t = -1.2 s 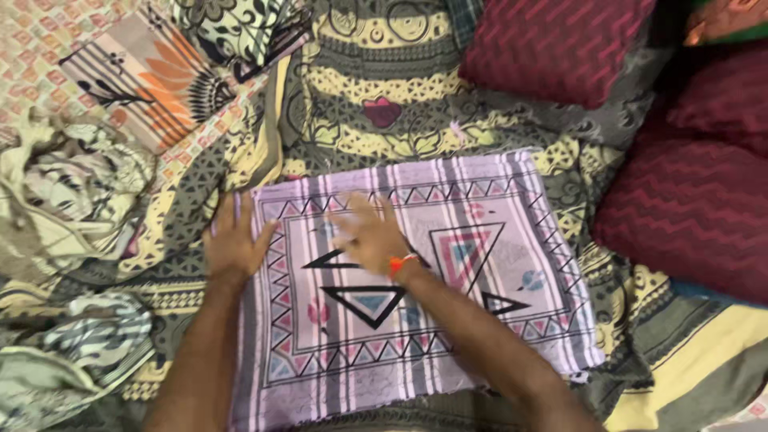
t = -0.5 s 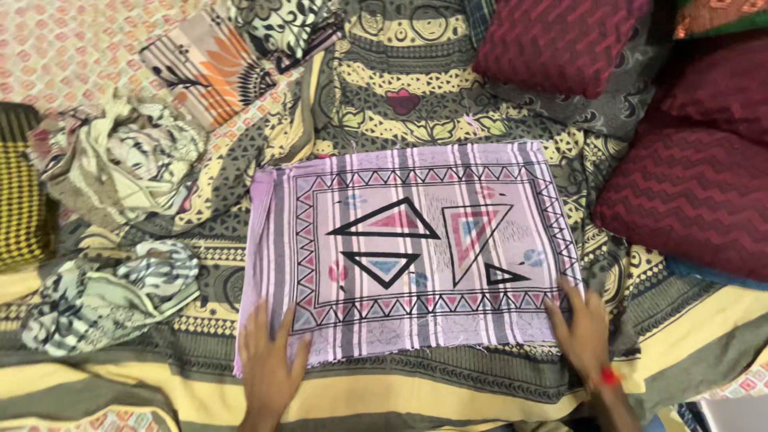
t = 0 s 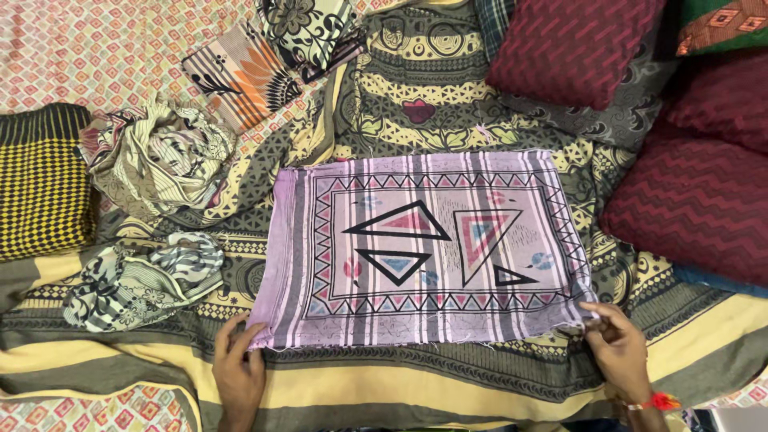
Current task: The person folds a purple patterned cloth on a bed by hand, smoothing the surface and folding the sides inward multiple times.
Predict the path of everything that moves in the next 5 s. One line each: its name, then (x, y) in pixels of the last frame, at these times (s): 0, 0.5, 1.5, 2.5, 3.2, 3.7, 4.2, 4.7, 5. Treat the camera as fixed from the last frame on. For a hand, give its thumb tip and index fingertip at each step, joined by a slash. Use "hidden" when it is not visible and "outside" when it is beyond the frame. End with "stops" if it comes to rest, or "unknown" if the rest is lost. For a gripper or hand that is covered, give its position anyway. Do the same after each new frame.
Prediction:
purple patterned cloth: (422, 246) (424, 285) (396, 210) (421, 244) stops
left hand: (255, 348)/(262, 323) (157, 346)/(152, 337) (303, 234)/(268, 204) (260, 356)/(238, 353) (346, 313)/(322, 283) (365, 294)/(357, 266) (305, 199)/(284, 174) (335, 252)/(312, 224) (308, 325)/(287, 296)
right hand: (588, 333)/(585, 309) (691, 330)/(690, 320) (478, 257)/(476, 232) (608, 302)/(622, 306) (413, 306)/(431, 259) (418, 287)/(415, 266) (449, 174)/(457, 156) (395, 282)/(390, 261) (403, 298)/(422, 260)

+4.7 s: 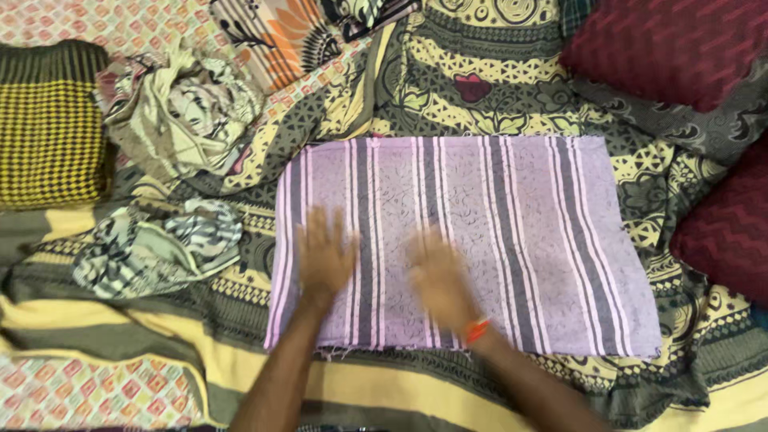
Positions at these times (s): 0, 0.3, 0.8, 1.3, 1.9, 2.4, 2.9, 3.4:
left hand: (358, 235)/(336, 203) (324, 311)/(305, 278) (308, 314)/(293, 288) stops
right hand: (419, 273)/(415, 250) (427, 295)/(453, 256) (599, 283)/(628, 264) (602, 283)/(633, 265) (601, 283)/(631, 269) (569, 282)/(599, 263) (437, 294)/(458, 254) (551, 263)/(572, 238)

